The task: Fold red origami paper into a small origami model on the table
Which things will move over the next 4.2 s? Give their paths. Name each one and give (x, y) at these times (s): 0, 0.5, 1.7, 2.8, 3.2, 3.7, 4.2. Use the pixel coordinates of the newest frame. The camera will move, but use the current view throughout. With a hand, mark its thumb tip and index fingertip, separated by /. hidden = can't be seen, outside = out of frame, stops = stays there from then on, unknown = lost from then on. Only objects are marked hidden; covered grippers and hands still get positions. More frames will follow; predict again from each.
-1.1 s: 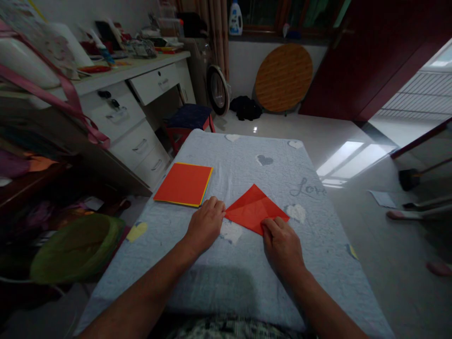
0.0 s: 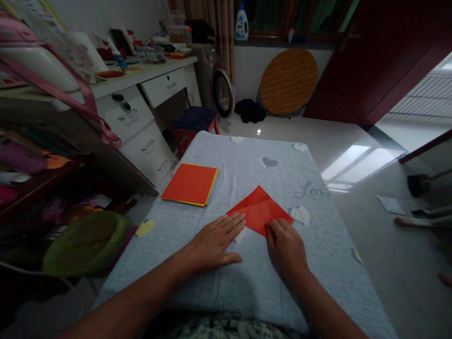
left hand: (239, 262)/(246, 225) (233, 251)/(228, 216) (243, 256)/(242, 223) (259, 231)/(267, 203) (242, 221)/(251, 223) (230, 217)/(236, 221) (239, 236)/(246, 224)
right hand: (271, 227)/(267, 232) (270, 228)/(267, 233) (251, 247)/(251, 229) (285, 212)/(281, 208) (294, 225)/(279, 212) (276, 226)/(265, 224) (263, 237)/(254, 232)

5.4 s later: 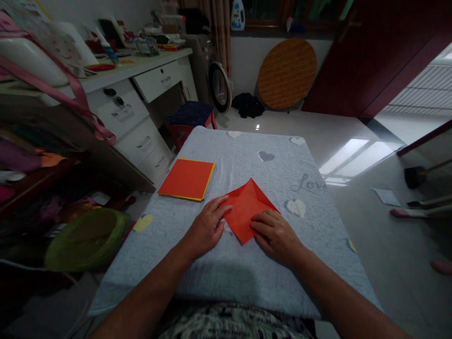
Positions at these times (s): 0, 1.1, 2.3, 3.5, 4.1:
left hand: (220, 221)/(233, 209) (218, 214)/(226, 206) (222, 222)/(225, 224) (220, 213)/(224, 214) (217, 213)/(222, 207)
right hand: (255, 232)/(249, 229) (256, 235)/(249, 234) (259, 226)/(260, 232) (256, 225)/(255, 229) (259, 217)/(261, 221)

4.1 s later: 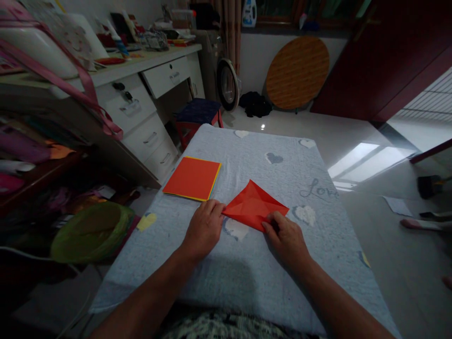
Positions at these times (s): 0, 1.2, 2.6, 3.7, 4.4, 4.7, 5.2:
left hand: (222, 215)/(227, 210) (240, 246)/(245, 226) (241, 247)/(245, 224) (252, 254)/(248, 224) (251, 253)/(249, 224) (250, 253)/(248, 224) (245, 256)/(245, 224)
right hand: (266, 222)/(268, 227) (268, 218)/(270, 224) (269, 214)/(270, 221) (251, 243)/(250, 223) (250, 243)/(251, 224) (252, 242)/(251, 226) (251, 237)/(248, 222)

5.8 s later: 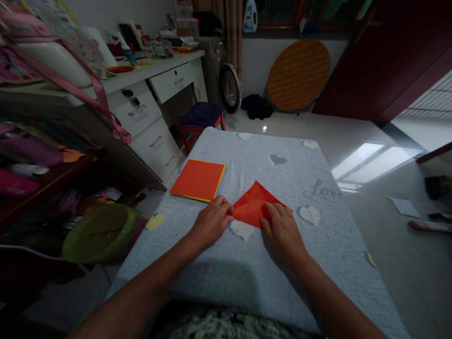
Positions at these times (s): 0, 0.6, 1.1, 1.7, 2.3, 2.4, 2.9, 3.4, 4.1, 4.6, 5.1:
left hand: (232, 217)/(233, 216) (231, 213)/(232, 216) (229, 215)/(232, 213) (258, 265)/(253, 227) (257, 266)/(248, 225) (256, 266)/(248, 225) (256, 266)/(244, 222) (255, 263)/(242, 222) (256, 260)/(240, 220) (256, 256)/(241, 220) (252, 255)/(247, 222)
right hand: (264, 218)/(262, 207) (267, 216)/(269, 221) (268, 216)/(269, 222) (268, 216)/(270, 223) (268, 216)/(270, 222) (268, 216)/(270, 223) (267, 216)/(269, 222) (267, 216)/(269, 221) (267, 216)/(269, 222) (270, 215)/(271, 219) (274, 217)/(275, 223)

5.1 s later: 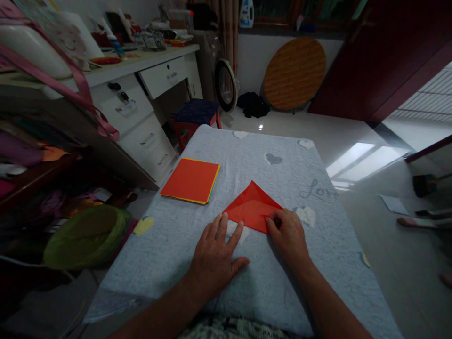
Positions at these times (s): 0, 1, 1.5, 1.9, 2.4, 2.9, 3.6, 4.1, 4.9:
red origami paper sheet: (254, 206) (253, 206) (252, 206) (254, 206) (255, 206) (255, 206) (255, 208) (256, 208) (262, 217)
left hand: (247, 258)/(242, 224) (250, 259)/(243, 224) (251, 261)/(243, 224) (250, 260)/(243, 225) (233, 250)/(227, 221) (240, 248)/(241, 225) (239, 250)/(243, 226) (247, 228)/(254, 206) (238, 222)/(246, 227)
right hand: (270, 218)/(270, 225) (270, 217)/(271, 224) (270, 216)/(268, 218) (250, 241)/(242, 227) (247, 240)/(243, 228) (241, 242)/(239, 227) (276, 259)/(271, 239) (273, 228)/(273, 224) (297, 227)/(288, 205)

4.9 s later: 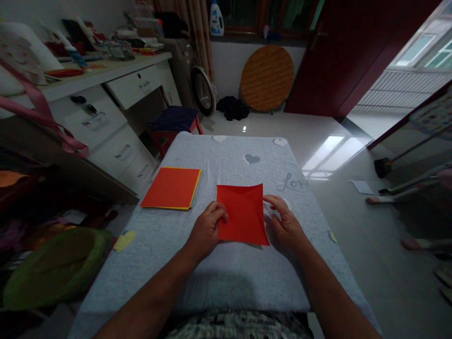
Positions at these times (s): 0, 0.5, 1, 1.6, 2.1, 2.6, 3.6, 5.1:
left hand: (220, 222)/(227, 225) (220, 216)/(224, 220) (218, 223)/(222, 220) (223, 220)/(219, 216) (230, 213)/(214, 190) (227, 212)/(228, 203) (222, 222)/(233, 218) (221, 219)/(231, 210)
right hand: (274, 217)/(264, 199) (261, 220)/(250, 205) (263, 215)/(256, 214) (261, 217)/(255, 213) (261, 207)/(263, 202) (259, 223)/(252, 202) (254, 223)/(243, 214) (254, 211)/(251, 212)

